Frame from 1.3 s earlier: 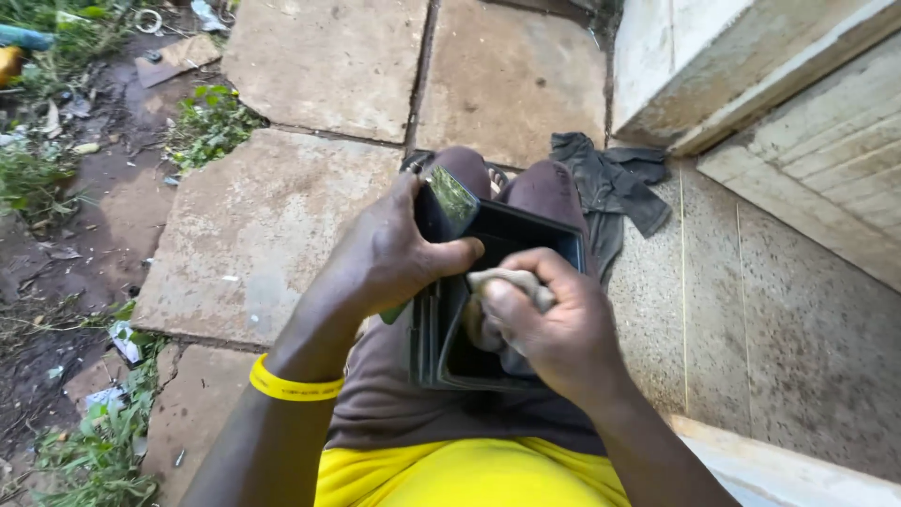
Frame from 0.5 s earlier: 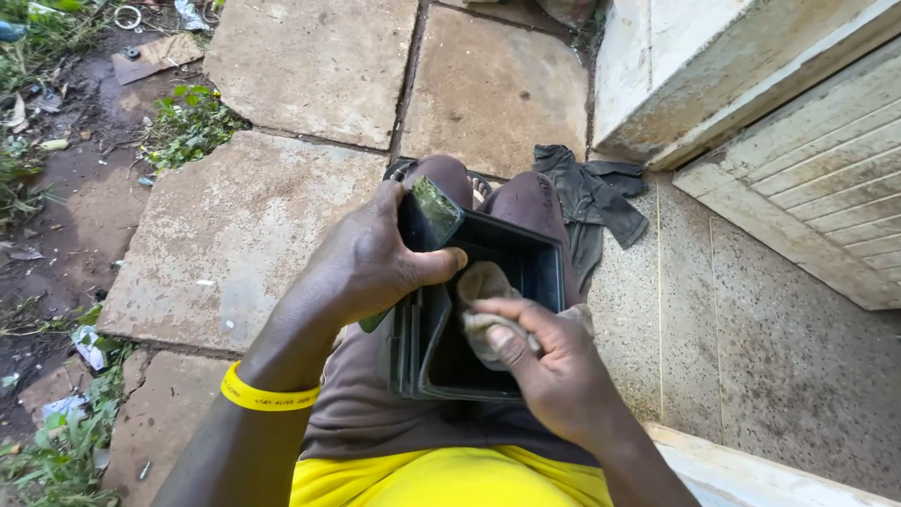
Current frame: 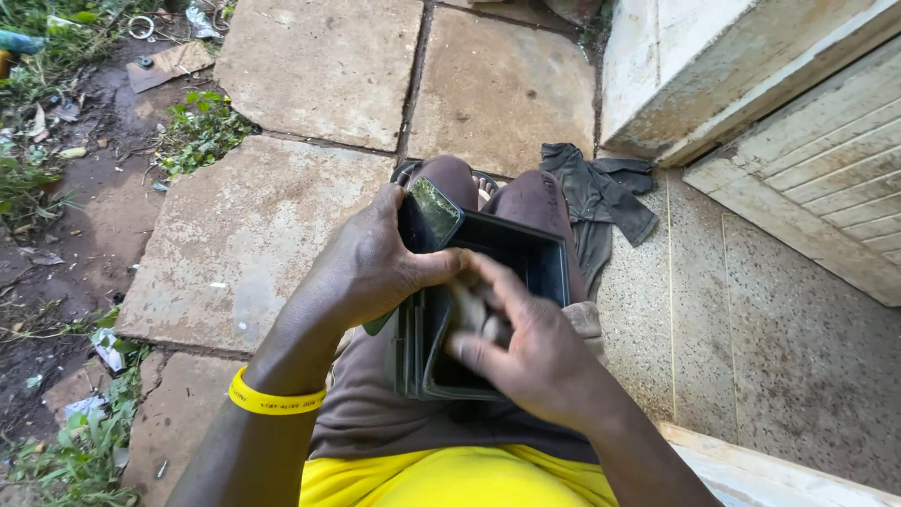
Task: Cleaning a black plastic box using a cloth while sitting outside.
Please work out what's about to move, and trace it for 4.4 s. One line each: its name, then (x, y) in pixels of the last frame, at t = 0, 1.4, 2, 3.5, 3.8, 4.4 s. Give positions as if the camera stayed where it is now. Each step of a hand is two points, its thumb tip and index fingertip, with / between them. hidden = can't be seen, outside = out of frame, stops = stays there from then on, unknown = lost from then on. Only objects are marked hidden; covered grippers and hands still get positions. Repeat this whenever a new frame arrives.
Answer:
stack of black plastic boxes: (486, 303) (509, 326) (531, 322) (519, 195) (520, 216) (518, 208)
beige cleaning cloth: (479, 313) (639, 272) (634, 269) (586, 274) (577, 334) (584, 151)
black smartphone: (425, 228) (416, 252) (394, 278) (465, 389) stops
left hand: (460, 265)/(418, 217) (456, 274)/(440, 238) (452, 289)/(403, 252) (487, 256)/(457, 203) (504, 222)/(518, 209) (522, 188)/(530, 211)
right hand: (476, 311)/(471, 271) (624, 304)/(636, 267) (602, 302)/(630, 255) (538, 294)/(578, 287) (594, 374)/(603, 350) (535, 245)/(583, 144)

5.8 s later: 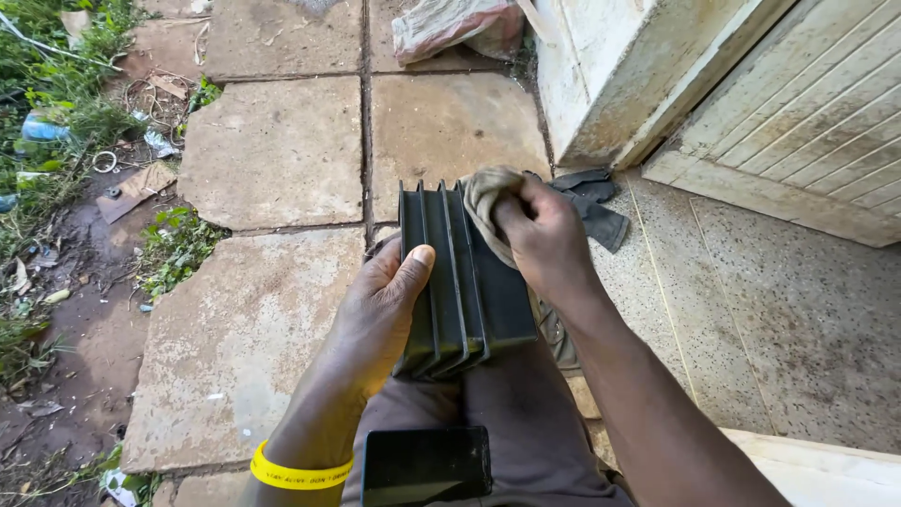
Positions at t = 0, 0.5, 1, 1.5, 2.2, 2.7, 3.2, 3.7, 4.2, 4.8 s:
stack of black plastic boxes: (462, 282) (476, 300) (474, 322) (474, 309) (466, 313) (417, 301) (414, 294) (396, 267) (415, 283) (426, 265)
beige cleaning cloth: (489, 204) (470, 218) (540, 202) (483, 221) (499, 250) (443, 239) (426, 222) (546, 228) (528, 290) (528, 302)
left hand: (429, 251)/(453, 242) (455, 276)/(468, 276) (455, 311)/(448, 331) (463, 293)/(453, 311) (445, 293)/(460, 309) (363, 284)/(375, 264) (369, 241)/(346, 226) (315, 245)/(332, 247) (328, 282)/(363, 279) (351, 277)/(391, 275)
right hand: (491, 201)/(481, 198) (482, 225)/(467, 194) (551, 175)/(513, 175) (491, 234)/(483, 201) (510, 262)/(513, 211) (494, 248)/(479, 204) (472, 235)/(464, 209) (581, 210)/(533, 208) (566, 279)/(556, 270) (535, 281)/(534, 273)

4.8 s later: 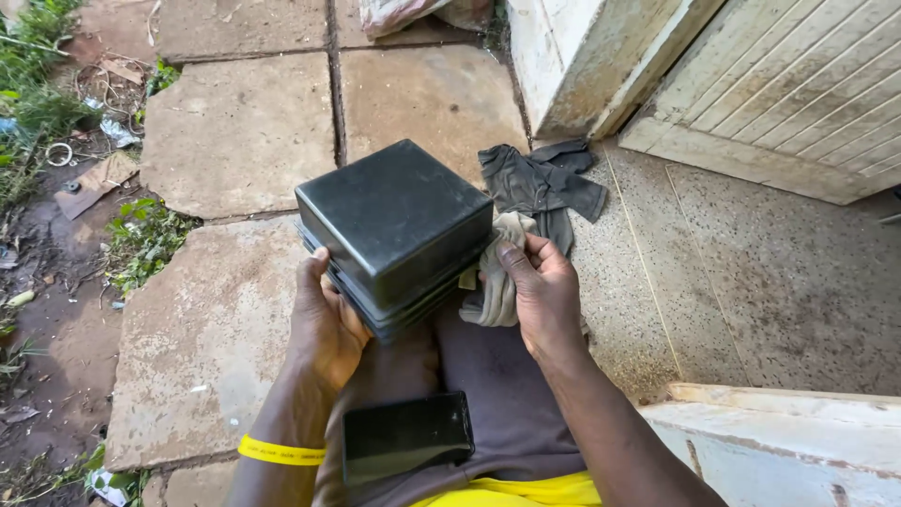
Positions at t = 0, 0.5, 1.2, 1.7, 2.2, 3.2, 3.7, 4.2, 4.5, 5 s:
stack of black plastic boxes: (394, 237) (402, 222) (414, 240) (404, 236) (410, 237) (406, 228) (408, 236) (384, 260) (377, 265) (382, 273)
beige cleaning cloth: (500, 268) (500, 257) (502, 257) (507, 290) (442, 325) (449, 313) (471, 330) (497, 310) (478, 296) (487, 298)
left hand: (317, 253)/(361, 249) (348, 242)/(318, 199) (384, 181)/(359, 151) (370, 175)/(354, 156) (376, 170)/(348, 174) (370, 170)/(341, 179) (369, 167)/(342, 176) (389, 185)/(364, 173) (398, 190)/(388, 184) (399, 193)/(390, 190)
right hand: (505, 246)/(505, 238) (501, 229)/(503, 223) (509, 211)/(510, 213) (543, 268)/(532, 250) (430, 320)/(439, 315) (452, 292)/(465, 296) (497, 304)/(497, 296) (550, 272)/(519, 263) (477, 303)/(464, 301) (447, 190)/(442, 197)

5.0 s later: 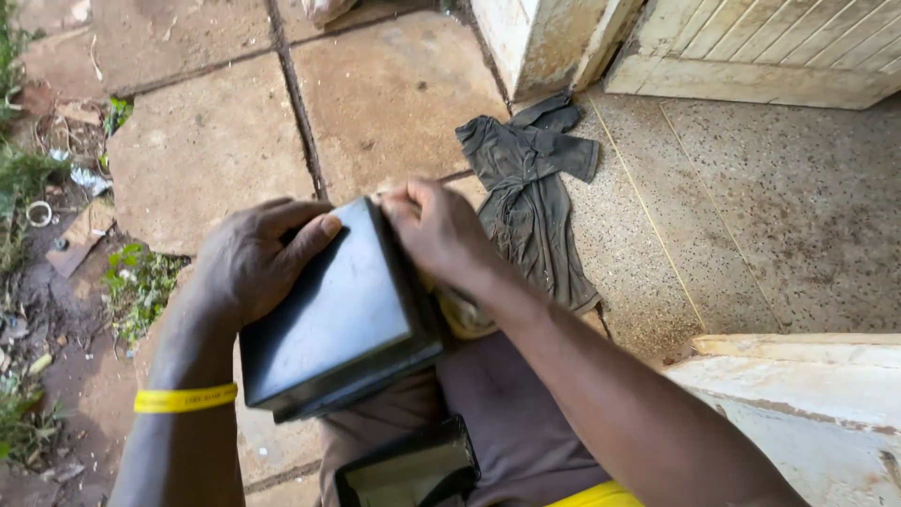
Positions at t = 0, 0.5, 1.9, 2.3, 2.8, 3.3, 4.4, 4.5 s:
stack of black plastic boxes: (338, 310) (355, 295) (252, 334) (283, 315) (307, 307) (291, 336) (301, 335) (301, 333)
beige cleaning cloth: (462, 310) (542, 338) (405, 289) (344, 275) (415, 289) (409, 338) (417, 309) (428, 317)
left hand: (337, 223)/(332, 215) (327, 207)/(323, 210) (81, 329)/(183, 289) (159, 282)/(218, 315) (225, 270)/(236, 294) (256, 235)/(252, 246) (266, 252)/(272, 254) (262, 250)/(272, 252)
right hand: (396, 204)/(395, 208) (559, 315)/(544, 310) (442, 293)/(421, 282) (329, 302)/(330, 288) (377, 230)/(375, 222) (367, 272)/(374, 273) (351, 238)/(362, 242) (363, 260)/(369, 262)

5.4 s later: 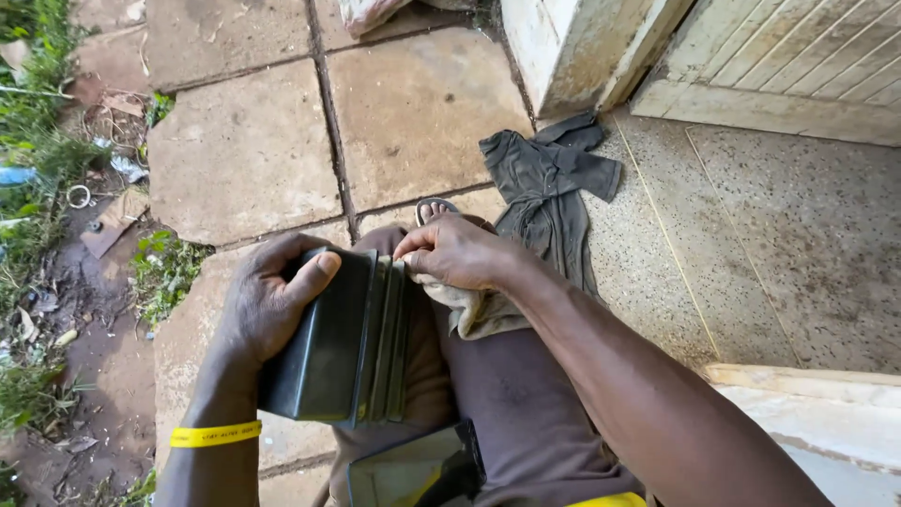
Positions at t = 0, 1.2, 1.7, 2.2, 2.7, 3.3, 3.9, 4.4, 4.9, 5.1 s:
stack of black plastic boxes: (338, 335) (335, 354) (332, 346) (329, 353) (329, 350) (341, 339) (346, 314) (377, 308) (475, 355) (461, 371)
beige cleaning cloth: (472, 303) (526, 305) (485, 329) (481, 365) (517, 347) (463, 384) (481, 357) (503, 343) (571, 320) (556, 315)
black smartphone: (415, 466) (415, 466) (415, 466) (415, 466) (415, 466) (415, 466) (415, 466) (369, 496) (385, 367) (408, 390)
left hand: (333, 264)/(334, 259) (340, 268)/(327, 259) (316, 264)/(317, 267) (317, 257)/(310, 269) (330, 261)/(313, 267) (345, 240)/(326, 249) (314, 394)/(297, 415) (302, 499)/(321, 494) (316, 400)/(327, 377) (366, 450)/(353, 397)
right hand: (406, 271)/(398, 268) (520, 269)/(496, 256) (479, 287)/(462, 276) (404, 312)/(405, 306) (403, 350)/(400, 338) (404, 328)/(414, 294) (431, 290)/(423, 314) (461, 239)/(441, 258) (501, 247)/(476, 274) (483, 262)/(477, 294)

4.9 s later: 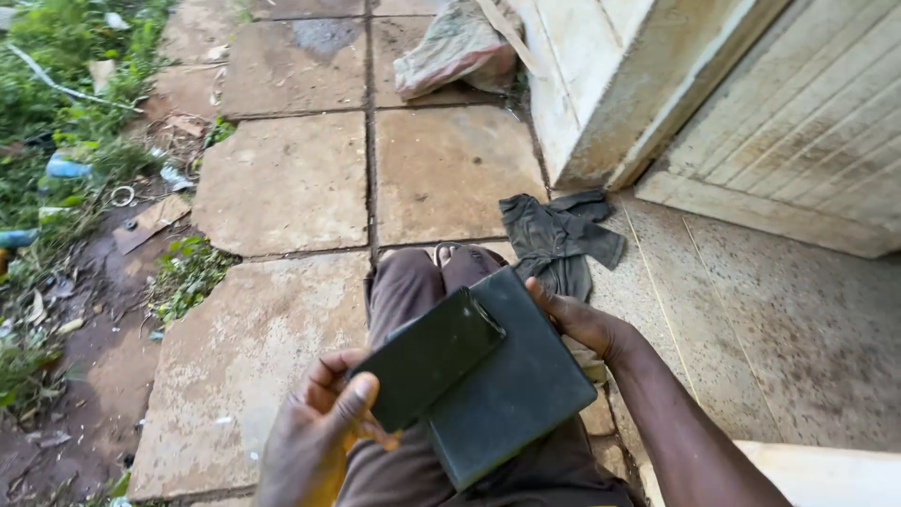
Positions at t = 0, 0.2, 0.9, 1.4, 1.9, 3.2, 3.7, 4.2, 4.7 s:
stack of black plastic boxes: (493, 377) (478, 390) (482, 419) (487, 394) (487, 390) (465, 403) (464, 395) stops
beige cleaning cloth: (584, 359) (572, 354) (539, 324) (580, 320) (549, 347) (529, 357) (542, 349) (586, 440) (586, 437)
black smartphone: (427, 358) (438, 387) (466, 426) (478, 387) (500, 370) (482, 382) (491, 378) (480, 375) (479, 376)
left hand: (361, 377)/(370, 364) (389, 436)/(382, 391) (410, 486)/(414, 414) (461, 470)/(419, 364) (465, 312)/(471, 287) (407, 334)/(420, 311) (402, 336)/(407, 311) (397, 331)/(403, 308) (398, 327)/(408, 303)
right hand: (533, 282)/(502, 307) (516, 292)/(500, 326) (445, 307)/(470, 328) (590, 234)/(573, 254) (548, 361)/(551, 336) (537, 315)/(522, 320) (546, 373)/(533, 346) (603, 418)/(568, 412) (600, 412)/(575, 407)

